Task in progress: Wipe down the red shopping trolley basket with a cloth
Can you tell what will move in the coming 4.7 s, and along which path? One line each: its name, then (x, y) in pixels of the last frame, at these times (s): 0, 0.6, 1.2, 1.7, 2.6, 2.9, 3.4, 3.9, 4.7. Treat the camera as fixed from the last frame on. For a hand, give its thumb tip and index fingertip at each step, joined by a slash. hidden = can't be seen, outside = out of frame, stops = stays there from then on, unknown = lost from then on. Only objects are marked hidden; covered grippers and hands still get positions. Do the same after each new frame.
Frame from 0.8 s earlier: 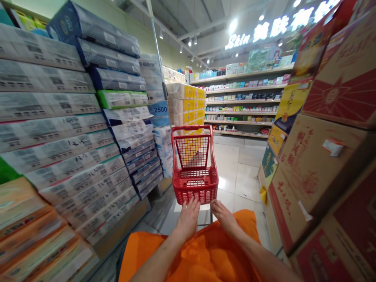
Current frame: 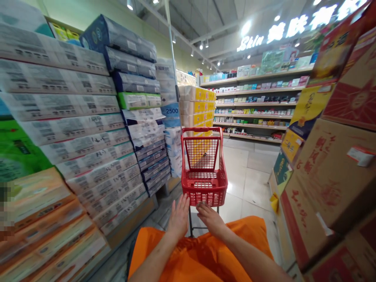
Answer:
red shopping trolley: (204, 177) (203, 177) (203, 176) (203, 177) (204, 176) (206, 176) (208, 174) (210, 172) (207, 177)
small white cloth: (201, 207) (184, 191) (210, 207) (216, 199) (207, 183) (202, 183) (212, 184) (241, 182) (223, 175)
left hand: (183, 217)/(188, 197) (176, 213)/(179, 194) (190, 213)/(195, 193) (195, 213)/(201, 194) (188, 203)/(191, 185) (194, 204)/(196, 186) (201, 203)/(202, 187) (228, 207)/(230, 189) (191, 183)/(195, 168)
right hand: (198, 212)/(193, 209) (187, 206)/(181, 201) (208, 212)/(202, 209) (219, 209)/(210, 204) (211, 189)/(203, 183) (209, 189)/(202, 182) (218, 190)/(209, 182) (245, 183)/(237, 178) (227, 180)/(221, 172)

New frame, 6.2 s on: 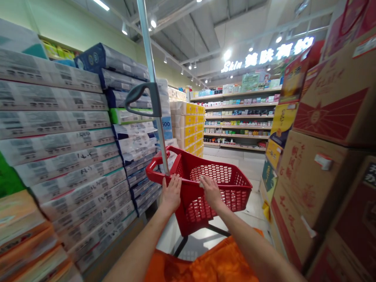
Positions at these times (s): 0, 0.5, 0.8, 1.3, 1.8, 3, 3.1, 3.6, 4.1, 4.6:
small white cloth: (202, 183) (236, 185) (233, 185) (204, 183) (167, 140) (159, 139) (160, 158) (165, 177) (176, 192) (194, 199)
left hand: (177, 193)/(182, 177) (177, 193)/(181, 178) (177, 196)/(179, 178) (177, 191)/(176, 174) (159, 189)/(159, 172) (157, 192)/(160, 173) (158, 192)/(160, 173) (153, 200)/(155, 182) (165, 214)/(167, 194) (183, 216)/(185, 197)
right hand: (208, 187)/(201, 179) (237, 187)/(233, 180) (237, 191)/(232, 182) (204, 185)/(204, 176) (170, 146)/(164, 135) (163, 146)/(153, 140) (165, 165)/(156, 161) (170, 185)/(161, 179) (181, 200)/(173, 194) (195, 204)/(188, 198)

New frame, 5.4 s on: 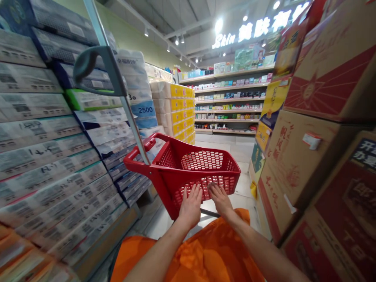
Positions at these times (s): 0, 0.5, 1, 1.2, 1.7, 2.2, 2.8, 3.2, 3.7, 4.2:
small white cloth: (211, 187) (225, 188) (238, 180) (222, 178) (207, 187) (195, 190) (175, 173) (153, 173) (171, 170) (200, 182)
left hand: (199, 206)/(201, 189) (213, 207)/(216, 189) (207, 204)/(211, 187) (200, 200)/(203, 185) (190, 203)/(193, 185) (180, 204)/(182, 186) (165, 206)/(168, 187) (149, 207)/(151, 188) (152, 206)/(153, 187) (182, 202)/(183, 184)
right hand: (215, 193)/(207, 186) (230, 193)/(223, 185) (241, 188)/(236, 175) (227, 186)/(222, 175) (212, 195)/(202, 186) (198, 196)/(189, 188) (183, 185)/(172, 178) (161, 184)/(151, 176) (180, 184)/(169, 175) (206, 190)/(196, 182)

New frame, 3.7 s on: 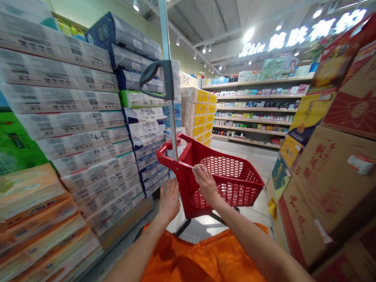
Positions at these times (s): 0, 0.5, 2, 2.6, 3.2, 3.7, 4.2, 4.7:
red shopping trolley: (211, 179) (212, 176) (211, 177) (211, 180) (211, 184) (210, 184) (205, 183) (205, 183)
small white cloth: (196, 170) (221, 187) (260, 181) (243, 178) (225, 178) (236, 180) (251, 183) (259, 185)
left hand: (176, 200)/(178, 182) (203, 202)/(206, 185) (190, 181)/(194, 166) (191, 186)/(194, 170) (190, 188)/(193, 172) (187, 188)/(191, 172) stops
right hand: (203, 184)/(194, 174) (227, 196)/(217, 186) (263, 187)/(260, 176) (244, 179)/(238, 173) (228, 180)/(223, 174) (237, 182)/(233, 176) (254, 186)/(250, 180) (261, 192)/(255, 180)

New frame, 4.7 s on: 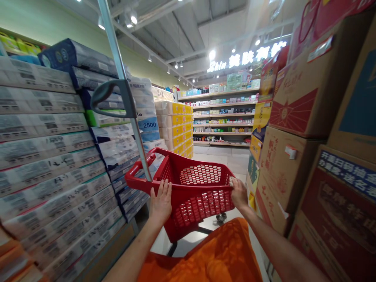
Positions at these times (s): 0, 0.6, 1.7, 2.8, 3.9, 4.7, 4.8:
small white cloth: (232, 183) (212, 183) (182, 182) (152, 209) (149, 200) (161, 209) (159, 196)
left hand: (167, 200)/(170, 183) (168, 200)/(171, 184) (148, 193)/(148, 178) (147, 211)/(148, 206) (146, 219)/(144, 209) (148, 213)/(149, 199) (150, 212)/(151, 198)
right hand: (234, 188)/(229, 178) (216, 190)/(209, 181) (183, 189)/(176, 179) unknown

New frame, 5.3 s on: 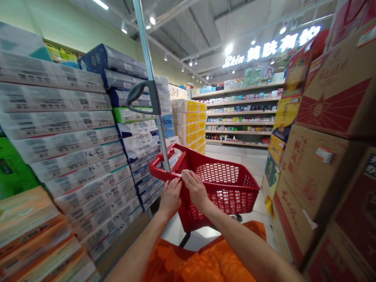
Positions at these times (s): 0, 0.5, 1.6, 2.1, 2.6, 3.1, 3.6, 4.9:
small white cloth: (184, 174) (206, 181) (226, 181) (233, 181) (184, 147) (178, 165) (179, 152) (193, 178)
left hand: (178, 194)/(183, 182) (183, 195)/(186, 178) (183, 195)/(187, 178) (164, 182)/(165, 169) (169, 184)/(170, 169) (171, 187)/(172, 169) (172, 188)/(172, 169) (174, 178)/(174, 172)
right hand: (190, 188)/(181, 180) (211, 188)/(203, 178) (231, 191)/(223, 180) (237, 185)/(230, 178) (186, 153)/(181, 143) (183, 171)/(174, 167) (183, 162)/(174, 158) (197, 181)/(192, 171)

